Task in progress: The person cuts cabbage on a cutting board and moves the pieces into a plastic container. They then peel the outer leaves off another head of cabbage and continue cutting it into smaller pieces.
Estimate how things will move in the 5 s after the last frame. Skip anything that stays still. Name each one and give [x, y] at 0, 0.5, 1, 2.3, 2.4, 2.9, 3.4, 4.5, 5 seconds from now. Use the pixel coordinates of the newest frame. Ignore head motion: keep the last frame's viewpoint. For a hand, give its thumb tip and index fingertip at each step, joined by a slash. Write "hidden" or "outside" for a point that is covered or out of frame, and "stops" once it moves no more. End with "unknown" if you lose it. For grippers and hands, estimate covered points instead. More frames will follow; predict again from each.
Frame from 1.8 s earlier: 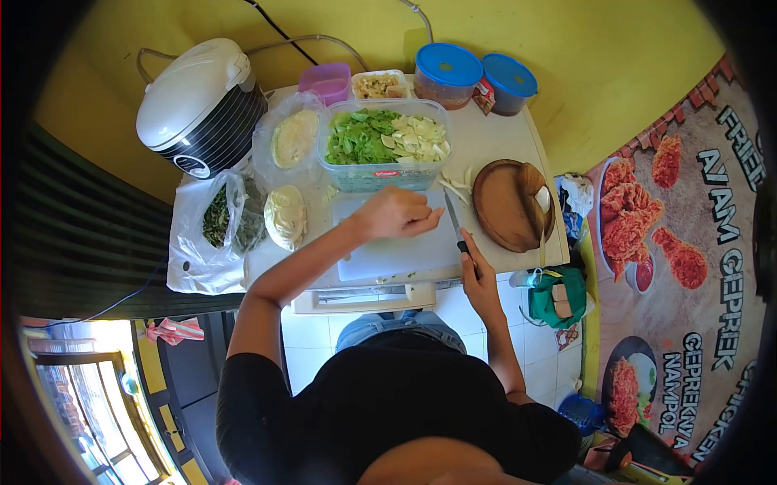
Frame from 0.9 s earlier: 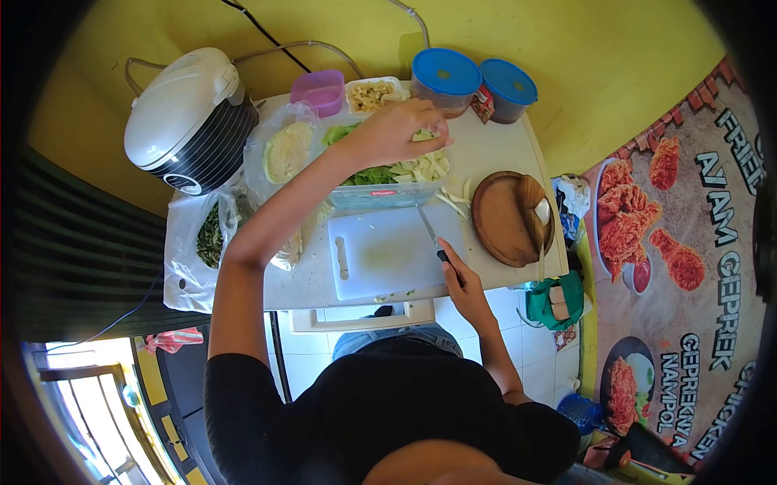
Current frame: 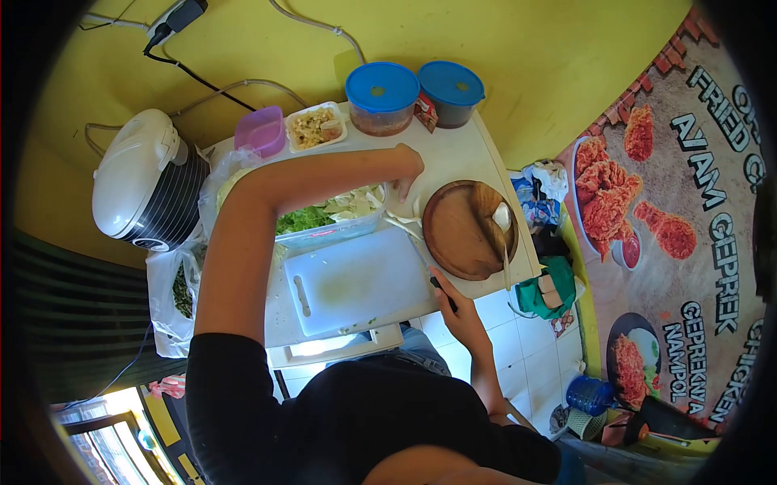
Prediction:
black-handled kitchen knife: [429, 272] [414, 265] [393, 271] [383, 296] [377, 303] [379, 316] [375, 309] [401, 280] [395, 270]
small cabbage piece: hidden hidden hidden [360, 292] [358, 296] [361, 293] [362, 292] [357, 271] hidden
left hand: [394, 204]/[394, 184] [401, 139]/[407, 132] [331, 192]/[338, 174] [356, 304]/[351, 297] [356, 308]/[349, 300] [355, 300]/[348, 296] [353, 299]/[346, 297] [349, 282]/[355, 267] [328, 261]/[321, 235]
right hand: [437, 293]/[433, 267] [427, 290]/[419, 265] [410, 293]/[400, 267] [396, 318]/[389, 294] [391, 323]/[384, 297] [392, 335]/[384, 310] [389, 329]/[381, 302] [412, 302]/[408, 276] [405, 293]/[399, 269]

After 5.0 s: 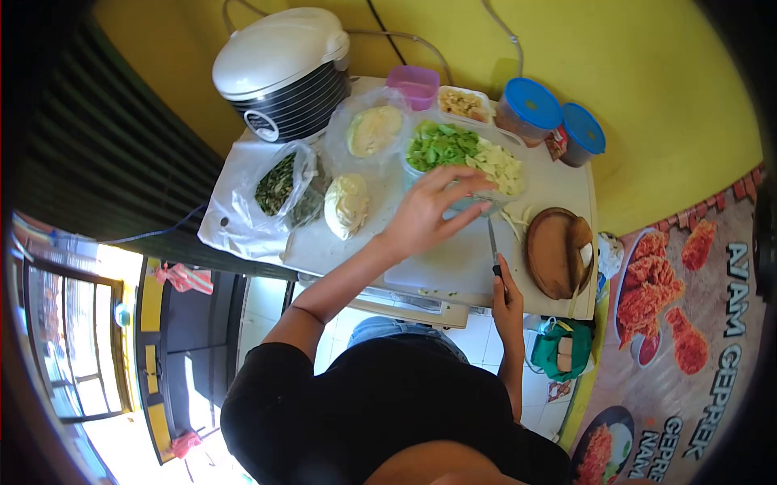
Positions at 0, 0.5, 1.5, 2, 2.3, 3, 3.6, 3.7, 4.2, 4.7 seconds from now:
black-handled kitchen knife: [495, 256] [481, 238] [491, 247] stops
partial head of cabbage: [346, 205] [346, 202] [426, 266] [425, 265] [425, 266] [418, 264] [414, 267] [417, 266] [425, 269] [428, 252]
left hand: [479, 212]/[488, 187] [363, 215]/[322, 187] [430, 284]/[422, 225] [428, 282]/[413, 230] [423, 285]/[399, 225] [414, 287]/[386, 219] [424, 292]/[406, 228] [427, 292]/[408, 233] [428, 290]/[403, 236] [433, 265]/[412, 204]
right hand: [495, 280]/[497, 258] [491, 261]/[492, 242] [432, 270]/[440, 240] [443, 261]/[442, 247] [435, 268]/[440, 242] [412, 288]/[420, 236] [434, 277]/[421, 256] [436, 280]/[425, 261] [439, 259]/[443, 238] [459, 244]/[445, 234]

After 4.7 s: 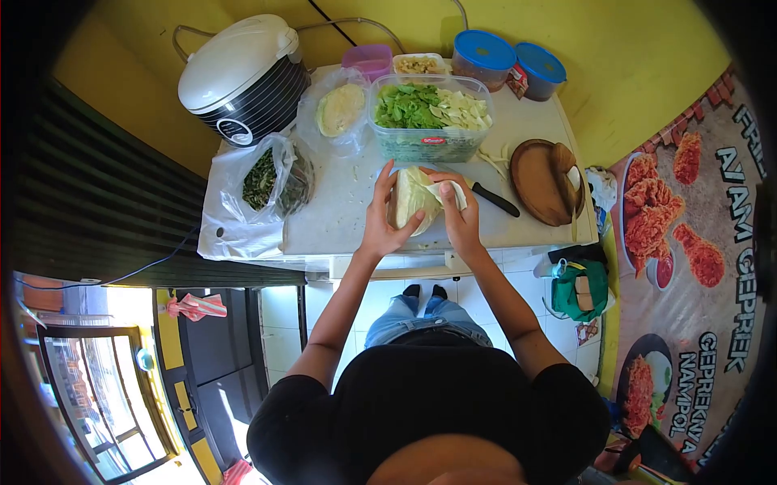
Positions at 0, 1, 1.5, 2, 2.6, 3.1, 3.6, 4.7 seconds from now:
partial head of cabbage: [415, 201] [418, 211] [423, 203] [423, 209] [423, 208] [421, 213] [421, 213] [407, 225]
pale cabbage leaf: hidden hidden hidden hidden hidden hidden [431, 188] [426, 211]
left hand: [424, 215]/[389, 161] [433, 232]/[389, 175] [436, 221]/[391, 167] [435, 230]/[392, 177] [439, 229]/[393, 160] [429, 228]/[393, 168] [429, 223]/[389, 162] [404, 217]/[393, 181]
right hand: [442, 185]/[426, 180] [432, 198]/[420, 178] [434, 204]/[437, 164] [446, 192]/[434, 171] [418, 225]/[423, 183] [432, 225]/[414, 188] [432, 184]/[420, 184] [406, 209]/[403, 194]

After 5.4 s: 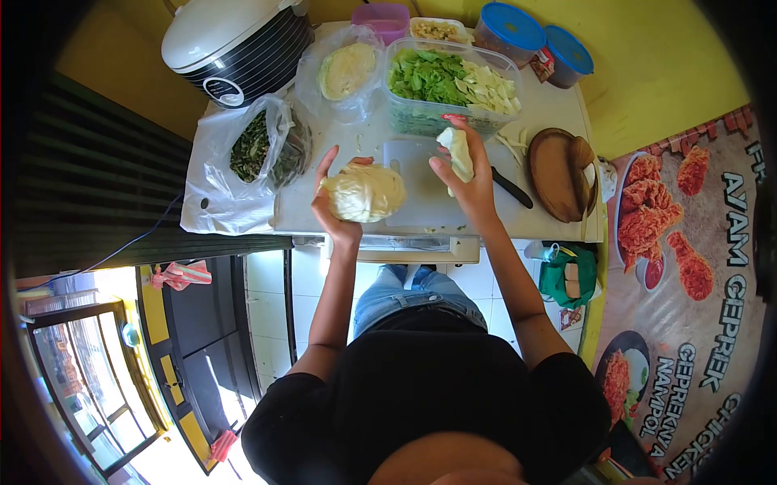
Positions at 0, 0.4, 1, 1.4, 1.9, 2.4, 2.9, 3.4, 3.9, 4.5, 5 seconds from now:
partial head of cabbage: [364, 193] [357, 179] [392, 187] [397, 189] [401, 193] [408, 195] [423, 202] [430, 210] [424, 200] [401, 196] [423, 223]
pale cabbage leaf: [456, 154] [418, 158] stops
large torn cabbage leaf: hidden hidden hidden hidden hidden [451, 205] [480, 196] [478, 200] [484, 182] [454, 189] [507, 205]
left hand: [317, 189]/[340, 149] [305, 172]/[333, 145] [347, 161]/[380, 155] [351, 160]/[380, 157] [390, 181]/[382, 165] [403, 189]/[382, 168] [454, 224]/[395, 183] [448, 232]/[391, 181] [433, 216]/[381, 171] [389, 200]/[355, 176] [433, 256]/[374, 197]
right hand: [435, 158]/[451, 122] [391, 209]/[397, 144] [392, 221]/[395, 171] [390, 231]/[398, 182] [408, 187]/[408, 160] [451, 202]/[449, 182] [476, 189]/[447, 159] [465, 203]/[456, 159] [478, 167]/[456, 159] [422, 207]/[439, 150] [483, 197]/[458, 177]

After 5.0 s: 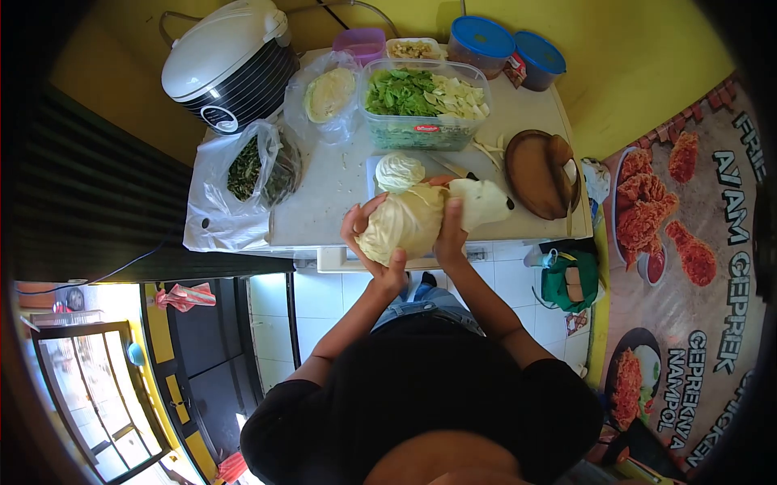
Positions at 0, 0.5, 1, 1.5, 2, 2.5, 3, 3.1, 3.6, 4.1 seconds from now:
partial head of cabbage: [398, 226] [395, 210] [387, 211] [382, 212] [379, 211] [384, 204] [327, 202] [325, 200] [327, 198] [372, 180]
large torn cabbage leaf: [478, 202] [483, 208] [453, 236] [462, 173] [437, 209] [485, 180] [440, 154] [395, 176] [387, 171] hidden
left hand: [408, 254]/[352, 205] [380, 224]/[341, 174] [392, 208]/[350, 182] [398, 217]/[354, 175] [397, 222]/[360, 175] [389, 203]/[349, 175] [315, 206]/[291, 180] [312, 206]/[289, 178] [303, 206]/[291, 171] [343, 193]/[333, 165]
right hand: [453, 197]/[431, 181] [448, 187]/[424, 178] [420, 213]/[424, 194] [440, 165]/[433, 170] [406, 209]/[410, 178] [461, 164]/[446, 165] [422, 167]/[444, 128] [405, 199]/[416, 142] [402, 194]/[388, 136] [375, 212]/[387, 152]

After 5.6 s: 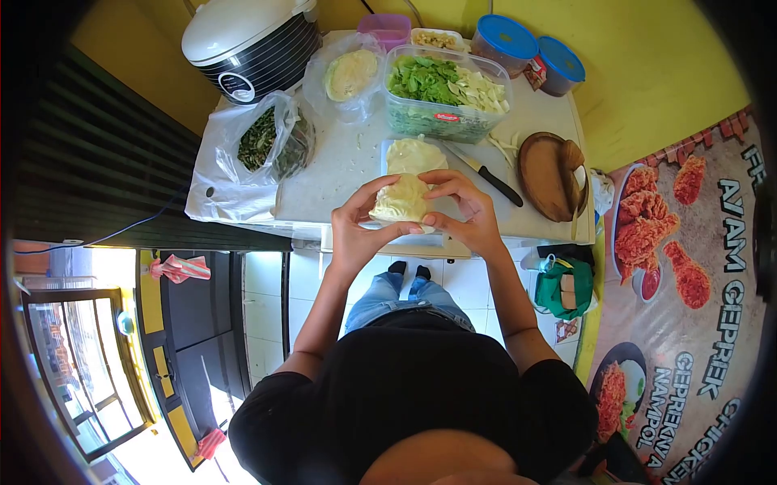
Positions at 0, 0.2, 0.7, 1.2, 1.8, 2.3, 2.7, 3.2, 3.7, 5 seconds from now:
partial head of cabbage: [401, 201] [405, 205] [392, 198] [378, 193] [383, 192] [381, 176] [380, 175] [365, 173] [375, 170] [389, 186]
small cabbage leaf: hidden hidden [447, 168] [437, 139] stops
left hand: [417, 230]/[394, 176] [421, 231]/[405, 181] [408, 219]/[387, 178] [339, 187]/[364, 169] [379, 204]/[376, 175] [363, 182]/[370, 161] [355, 179]/[375, 158] [341, 174]/[361, 156] [360, 171]/[363, 158] [376, 184]/[384, 171]
right hand: [424, 222]/[426, 199] [426, 213]/[427, 201] [463, 169]/[465, 164] [408, 210]/[408, 169] [414, 238]/[405, 186] [423, 218]/[427, 186] [432, 208]/[429, 186] [453, 151]/[449, 139] [415, 201]/[418, 180] [421, 226]/[425, 181]

